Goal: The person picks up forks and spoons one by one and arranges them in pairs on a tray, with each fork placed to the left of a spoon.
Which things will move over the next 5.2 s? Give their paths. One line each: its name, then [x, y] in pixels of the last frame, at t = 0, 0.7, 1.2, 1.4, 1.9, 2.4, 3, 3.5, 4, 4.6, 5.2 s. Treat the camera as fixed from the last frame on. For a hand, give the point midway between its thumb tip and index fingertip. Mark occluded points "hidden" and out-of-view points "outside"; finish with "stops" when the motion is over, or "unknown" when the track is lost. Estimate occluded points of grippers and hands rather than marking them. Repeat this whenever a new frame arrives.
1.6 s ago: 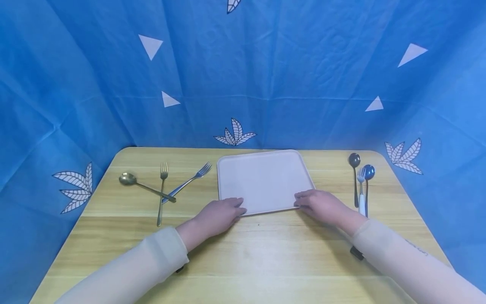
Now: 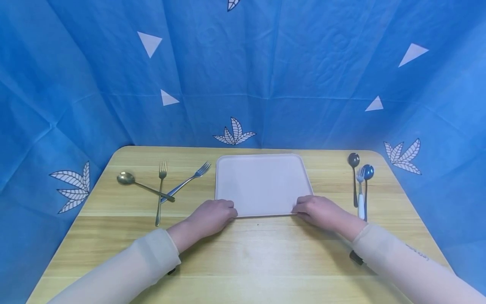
white rectangular tray: [263, 185] [262, 188] [262, 189] [262, 190] [262, 192] stops
left hand: [230, 220] [227, 222] [226, 225] [225, 227] [226, 229] stops
right hand: [293, 216] [291, 221] [291, 224] [292, 225] stops

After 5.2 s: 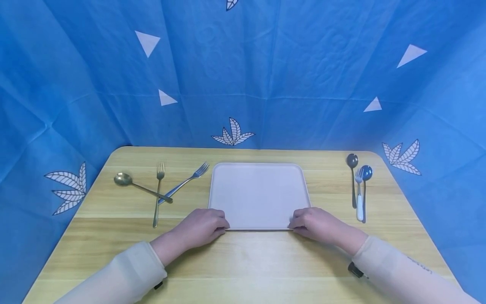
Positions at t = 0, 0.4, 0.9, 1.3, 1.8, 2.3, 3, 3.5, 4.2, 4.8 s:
left hand: [223, 233] [222, 233] [222, 229] [219, 216] [206, 194] [193, 181] [186, 178] [185, 181] stops

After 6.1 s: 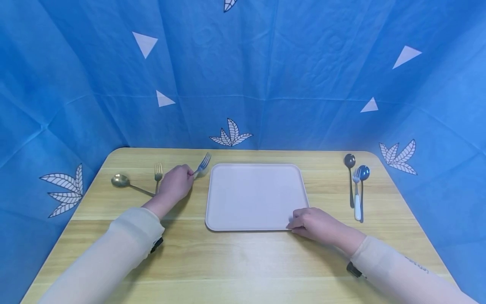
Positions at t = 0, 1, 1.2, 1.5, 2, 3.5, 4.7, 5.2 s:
silver fork: [192, 177] [196, 173] [198, 174] [201, 176] [206, 180] [217, 190] [219, 194] [220, 194]
left hand: [188, 176] [193, 172] [194, 173] [197, 176] [201, 179] [212, 193] stops

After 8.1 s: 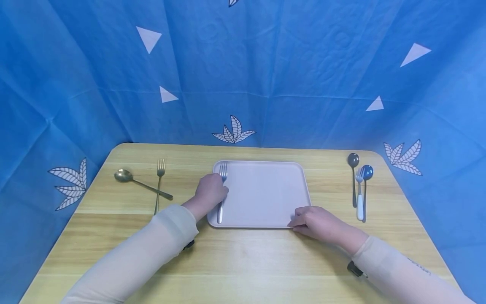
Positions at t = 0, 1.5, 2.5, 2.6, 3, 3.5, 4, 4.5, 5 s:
left hand: [219, 190] [201, 185] [164, 176] [161, 175] [151, 178] [140, 179] [135, 181] [133, 182] [129, 183]

